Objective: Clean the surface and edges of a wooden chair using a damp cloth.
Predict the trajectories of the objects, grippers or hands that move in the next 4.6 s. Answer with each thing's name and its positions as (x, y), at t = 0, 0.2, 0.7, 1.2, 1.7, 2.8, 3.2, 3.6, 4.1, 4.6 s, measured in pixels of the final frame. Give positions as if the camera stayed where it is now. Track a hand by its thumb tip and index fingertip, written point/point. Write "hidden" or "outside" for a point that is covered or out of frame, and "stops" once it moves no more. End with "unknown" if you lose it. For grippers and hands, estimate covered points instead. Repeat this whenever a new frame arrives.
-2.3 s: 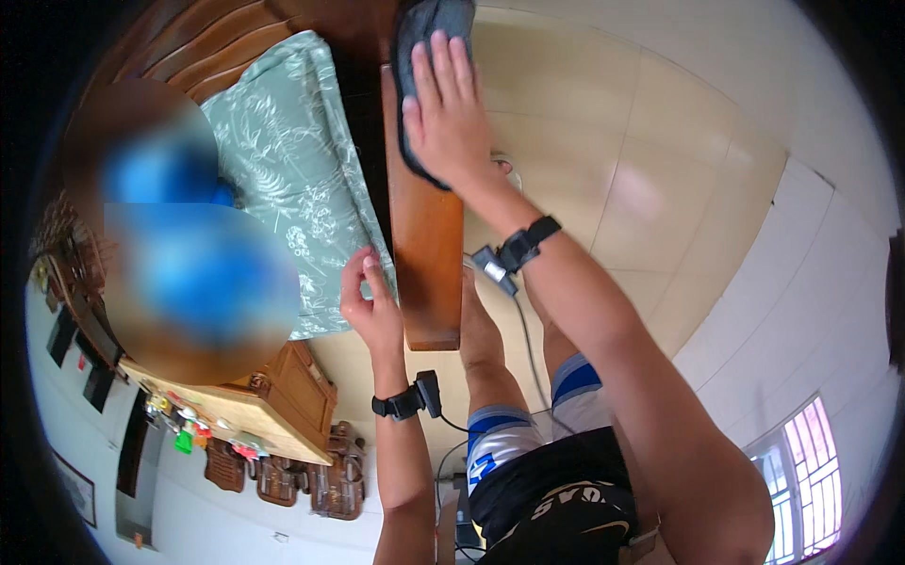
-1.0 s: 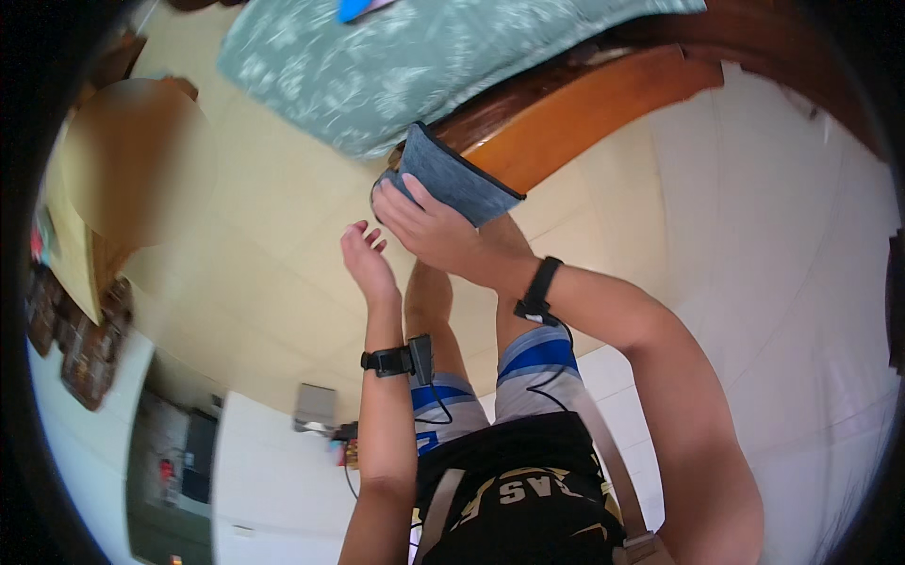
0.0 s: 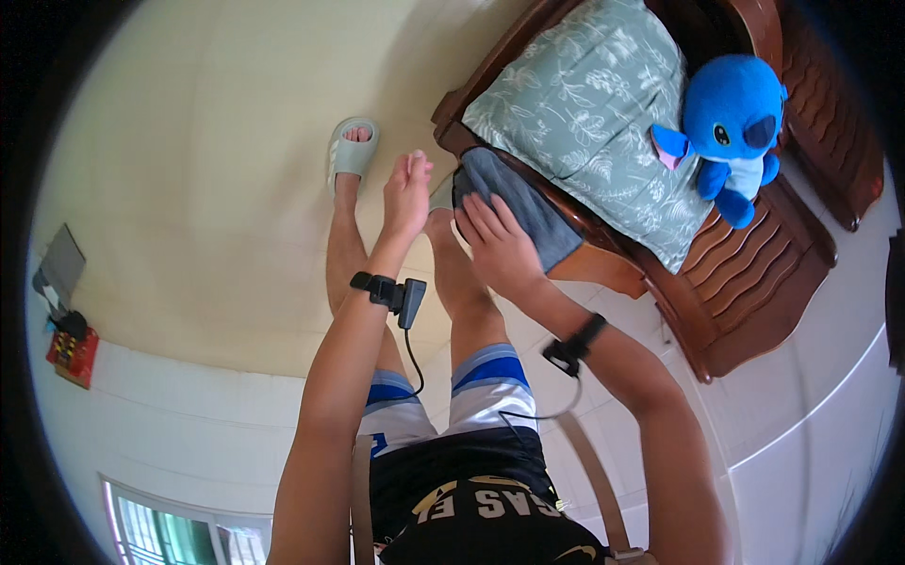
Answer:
gray and blue cleaning cloth: (512, 209) (523, 210) (557, 229) (639, 278) (572, 240) (595, 211) (618, 236) (576, 203) (591, 238) (592, 232)
left hand: (418, 152)/(423, 160) (438, 162)/(434, 163) (472, 186)/(458, 172) (550, 231)/(567, 205) (570, 232)/(564, 192) (576, 235)/(582, 186) (566, 241)/(588, 195) (564, 261)/(578, 209) (570, 266)/(579, 212) (559, 293)/(561, 289)
right hand: (476, 246)/(461, 214) (498, 256)/(486, 217) (514, 267)/(536, 223) (615, 269)/(640, 265) (538, 264)/(575, 247) (610, 215)/(611, 215) (630, 235)/(636, 238) (570, 206)/(576, 198) (590, 223)/(595, 218) (593, 228)/(597, 220)

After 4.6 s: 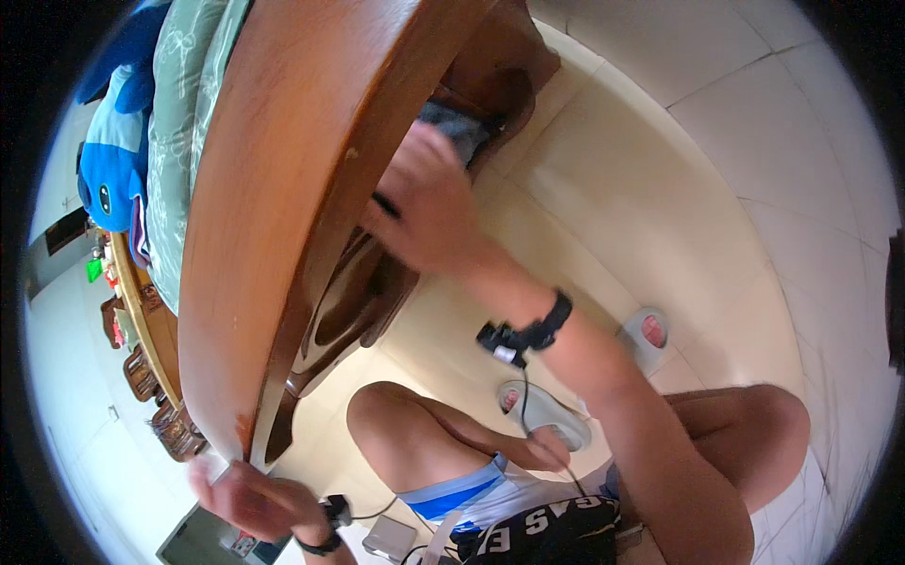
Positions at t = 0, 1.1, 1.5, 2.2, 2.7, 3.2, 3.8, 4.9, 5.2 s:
gray and blue cleaning cloth: (445, 137) (461, 133) (479, 172) (377, 336) (362, 313) (350, 315) (345, 301) (320, 327) (314, 393)
left hand: (236, 470)/(225, 467) (414, 268)/(423, 266) (402, 279)/(412, 269) (387, 302)/(401, 289) (362, 338)/(385, 324) (354, 338)/(384, 322) (332, 341)/(360, 316) (342, 374)/(357, 349) (343, 374)/(347, 349)
right hand: (352, 199)/(368, 166) (472, 142)/(458, 121) (452, 179)/(442, 157) (361, 299)/(365, 287) (381, 315)/(377, 303) (357, 300)/(323, 302) (355, 286)/(338, 276) (289, 354)/(277, 336) (307, 385)/(293, 373)

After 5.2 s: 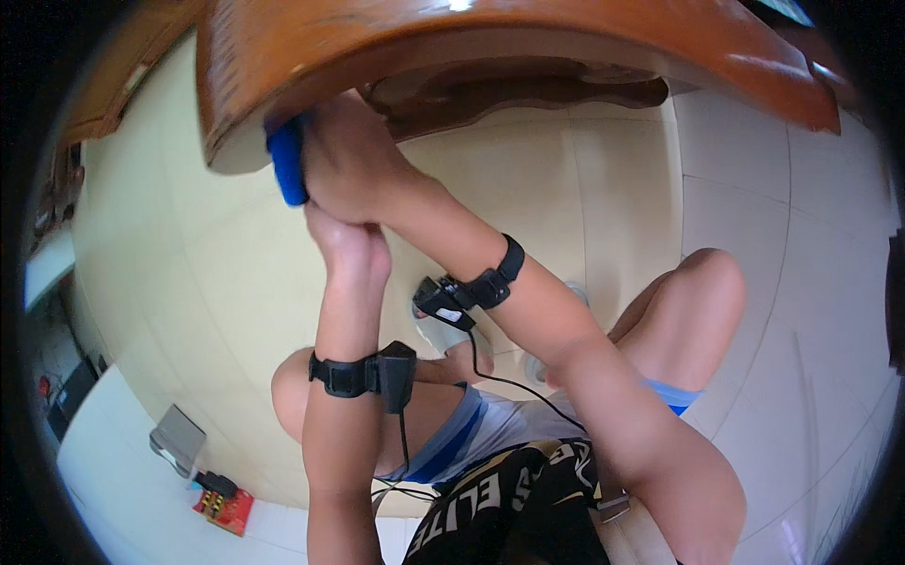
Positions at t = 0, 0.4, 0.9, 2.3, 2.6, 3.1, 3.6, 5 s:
gray and blue cleaning cloth: (288, 158) (358, 120) (420, 107) (412, 98) (393, 105) (462, 75) (635, 102) (416, 122)
left hand: (316, 169)/(333, 144) (333, 175)/(349, 158) (353, 278)/(357, 282) (414, 172)/(427, 165) (404, 150)/(418, 140) (399, 151)/(411, 149) (391, 145)/(401, 145) (379, 156)/(392, 150)
right hand: (294, 137)/(280, 110) (359, 153)/(313, 128) (421, 132)/(406, 101) (460, 75)/(460, 48) (412, 129)/(414, 96) (537, 70)/(508, 34) (618, 115)/(623, 97) (423, 162)/(418, 130)

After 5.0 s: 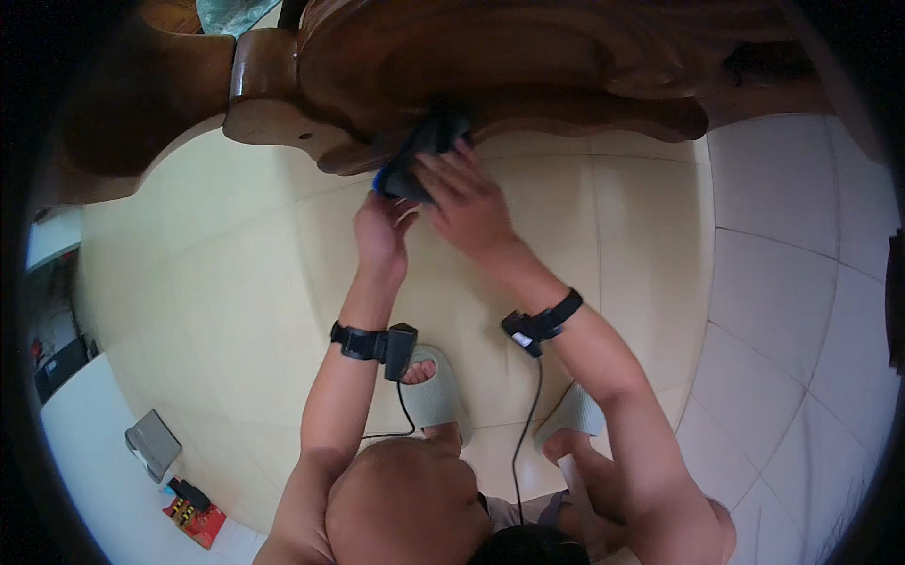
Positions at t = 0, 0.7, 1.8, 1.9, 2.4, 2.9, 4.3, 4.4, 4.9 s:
gray and blue cleaning cloth: (421, 153) (405, 153) (337, 185) (396, 163) (607, 126) (648, 116) (780, 84) (831, 92) (660, 117)
left hand: (378, 189)/(394, 184) (371, 186)/(389, 184) (337, 208)/(349, 188) (364, 192)/(385, 184) (394, 188)/(408, 187) (431, 185)/(441, 188) unknown
right hand: (426, 201)/(423, 163) (420, 185)/(409, 158) (366, 210)/(343, 185) (434, 187)/(421, 155) (613, 129)/(629, 112) (614, 113)/(638, 106) (785, 85)/(784, 84) (829, 97)/(827, 95) (671, 119)/(678, 117)

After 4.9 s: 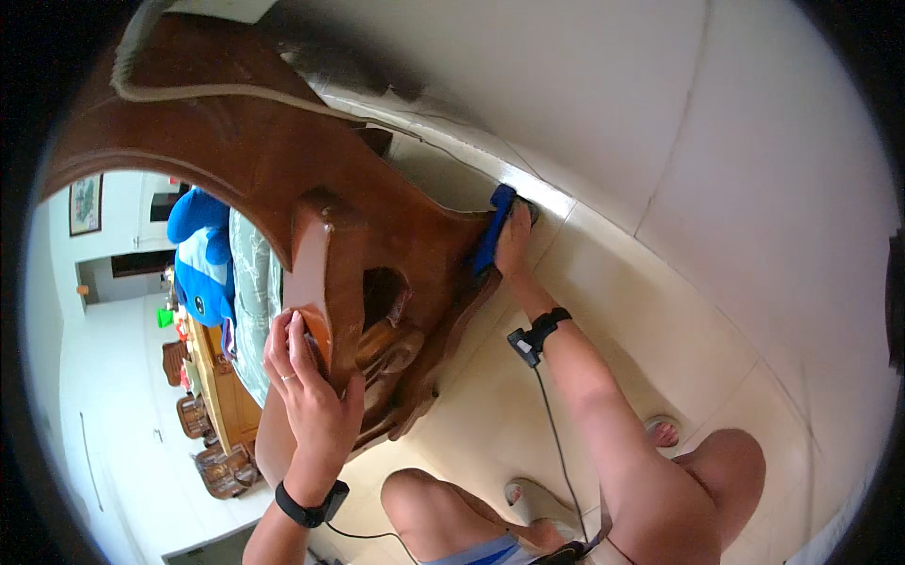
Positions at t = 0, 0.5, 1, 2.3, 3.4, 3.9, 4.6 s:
gray and blue cleaning cloth: (499, 226) (491, 256) (487, 244) (315, 194) hidden hidden hidden
left hand: (340, 375)/(296, 313) (331, 380)/(284, 319) (335, 370)/(287, 314) (346, 345)/(286, 305) (360, 311)/(328, 275) (362, 306)/(332, 274) (362, 304)/(331, 271)
right hand: (503, 217)/(512, 198) (476, 256)/(488, 240) (471, 249)/(475, 235) (302, 265)/(291, 212) unknown

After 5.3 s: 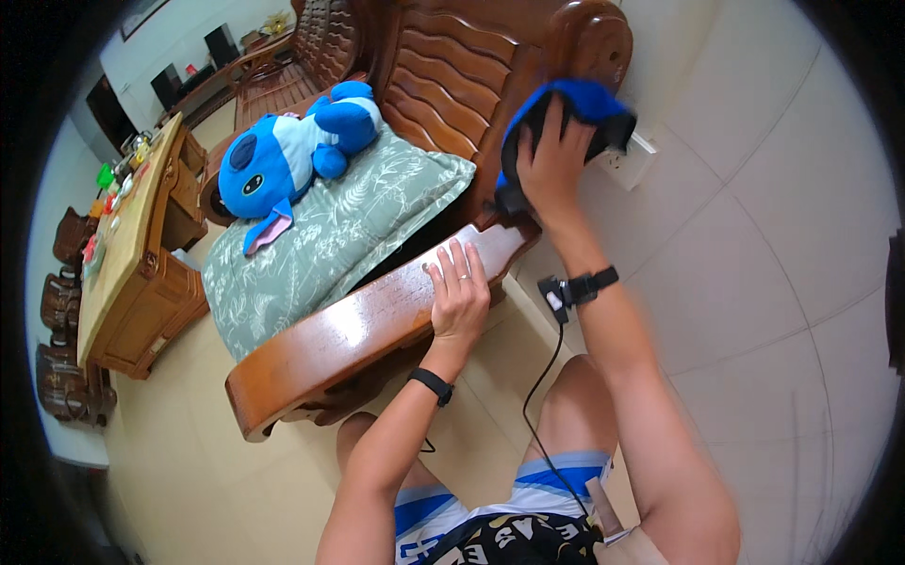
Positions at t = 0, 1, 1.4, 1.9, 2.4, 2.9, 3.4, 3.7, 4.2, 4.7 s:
gray and blue cleaning cloth: (561, 138) (507, 248) (524, 226) (479, 304) (487, 292) (476, 263) (255, 391) (265, 393) (310, 419) (327, 416)
left hand: (470, 272)/(463, 245) (339, 359)/(342, 309) (342, 361)/(353, 305) (333, 361)/(338, 311) (332, 364)/(343, 307) (392, 367)/(349, 327) (246, 423)/(222, 394) (245, 376)/(235, 381) (283, 393)/(292, 379) (309, 407)/(300, 408)
right hand: (525, 130)/(549, 98) (479, 277)/(502, 233) (499, 237)/(508, 227) (487, 298)/(494, 283) (496, 275)/(486, 269) (448, 288)/(444, 258) (260, 429)/(226, 398) (301, 338)/(287, 314) (325, 375)/(305, 314) (313, 380)/(308, 302)

